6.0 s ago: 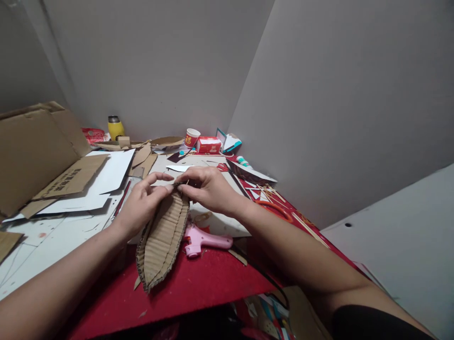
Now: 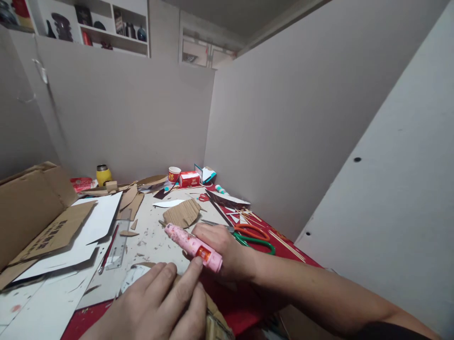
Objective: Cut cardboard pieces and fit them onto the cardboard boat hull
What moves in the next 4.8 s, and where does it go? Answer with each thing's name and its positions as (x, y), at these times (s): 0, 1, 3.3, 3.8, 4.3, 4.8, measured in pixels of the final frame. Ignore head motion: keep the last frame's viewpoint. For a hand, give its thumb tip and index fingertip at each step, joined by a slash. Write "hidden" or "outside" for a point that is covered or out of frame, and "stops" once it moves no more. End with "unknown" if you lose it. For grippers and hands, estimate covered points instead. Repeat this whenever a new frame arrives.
cardboard boat hull: (209, 319) (134, 295) (164, 254) (165, 254) (162, 255) (163, 267)
pink hot glue gun: (193, 246) (194, 267) hidden (218, 269) (227, 271) (229, 274)
left hand: (187, 307)/(204, 290) (189, 318)/(204, 300) (157, 256)/(161, 243) (155, 258)/(160, 240) (151, 263)/(154, 239) (153, 275)/(154, 251)
right hand: (190, 256)/(198, 255) (199, 275)/(195, 273) unknown

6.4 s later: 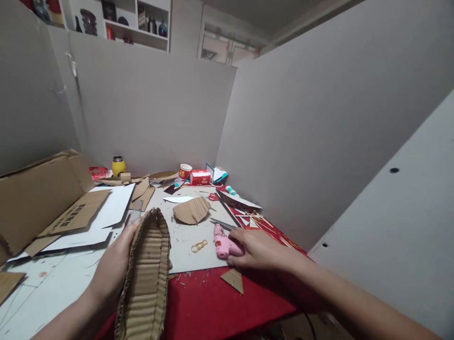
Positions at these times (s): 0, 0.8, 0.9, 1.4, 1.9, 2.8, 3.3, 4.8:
cardboard boat hull: hidden (171, 283) (171, 284) (174, 261) (175, 255) (177, 259) (177, 267) (176, 280)
pink hot glue gun: (224, 246) hidden hidden hidden (215, 224) stops
right hand: (230, 256)/(235, 248) (181, 233)/(179, 234) (179, 235)/(178, 236) (178, 234)/(177, 229) (183, 240)/(190, 246) (185, 239)/(187, 239) (183, 239)/(187, 237) (181, 231)/(185, 235)

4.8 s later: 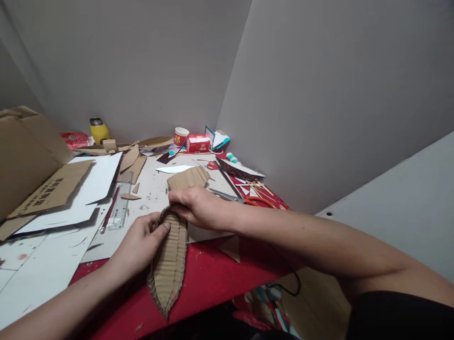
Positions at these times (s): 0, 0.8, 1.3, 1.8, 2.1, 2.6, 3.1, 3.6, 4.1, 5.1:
cardboard boat hull: (169, 262) (166, 272) (159, 272) (156, 269) (149, 243) (152, 254) (186, 294) outside outside outside
left hand: (175, 223)/(180, 222) (160, 204)/(179, 224) (151, 202)/(170, 213) (145, 213)/(161, 219) (135, 222)/(168, 223) (151, 253)/(173, 232) (153, 232)/(178, 208) (186, 294)/(191, 276) (203, 312)/(194, 298) (195, 291)/(204, 271)
right hand: (174, 209)/(178, 214) (170, 213)/(162, 208) (165, 210)/(164, 217) (165, 212)/(165, 211) (153, 247)/(148, 216) (149, 262)/(125, 243) (179, 228)/(160, 227) (192, 264)/(172, 241) (216, 319)/(210, 303) (221, 310)/(216, 299)

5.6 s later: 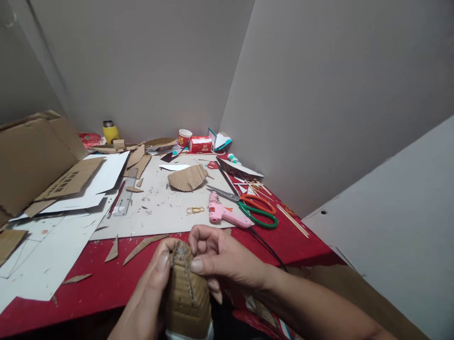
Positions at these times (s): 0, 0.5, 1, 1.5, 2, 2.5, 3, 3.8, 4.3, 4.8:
cardboard boat hull: (187, 295) (188, 291) (180, 235) (158, 269) (163, 276) (161, 273) (164, 249) (154, 226) (160, 215) (161, 216)
left hand: (177, 267)/(183, 245) (195, 258)/(175, 213) (201, 247)/(182, 202) (164, 237)/(186, 239) (169, 245)/(188, 231) (165, 240)/(189, 246) (151, 194)/(147, 194) (150, 196)/(149, 198) (155, 196)/(152, 202) (156, 197)/(151, 203)
right hand: (190, 267)/(193, 254) (188, 255)/(178, 244) (189, 204)/(193, 202) (194, 191)/(186, 188) (184, 212)/(173, 212) (182, 210)/(177, 197) (163, 200)/(158, 205) (157, 190)/(156, 188) (171, 200)/(170, 196) (168, 204)/(167, 198)

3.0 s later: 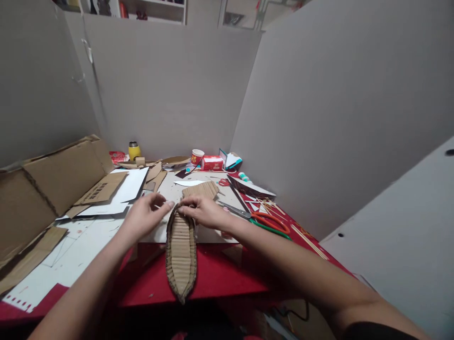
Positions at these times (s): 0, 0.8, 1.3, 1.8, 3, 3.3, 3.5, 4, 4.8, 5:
cardboard boat hull: (181, 252) (171, 233) (176, 223) (177, 225) (177, 225) (176, 225) (176, 225) (175, 224) (165, 203) (164, 204)
left hand: (172, 202)/(168, 202) (168, 205)/(167, 207) (172, 206)/(169, 211) (172, 207)/(168, 212) (173, 207)/(169, 214) (173, 207)/(170, 214) (173, 207)/(171, 213) (172, 207)/(170, 212) (163, 183)/(178, 196) (163, 184)/(177, 197)
right hand: (181, 209)/(176, 213) (174, 201)/(173, 199) (186, 211)/(186, 207) (183, 215)/(182, 209) (179, 208)/(177, 208) (176, 206)/(177, 209) (175, 206)/(175, 208) (177, 205)/(176, 207) (166, 183)/(164, 187) (166, 184)/(164, 187)

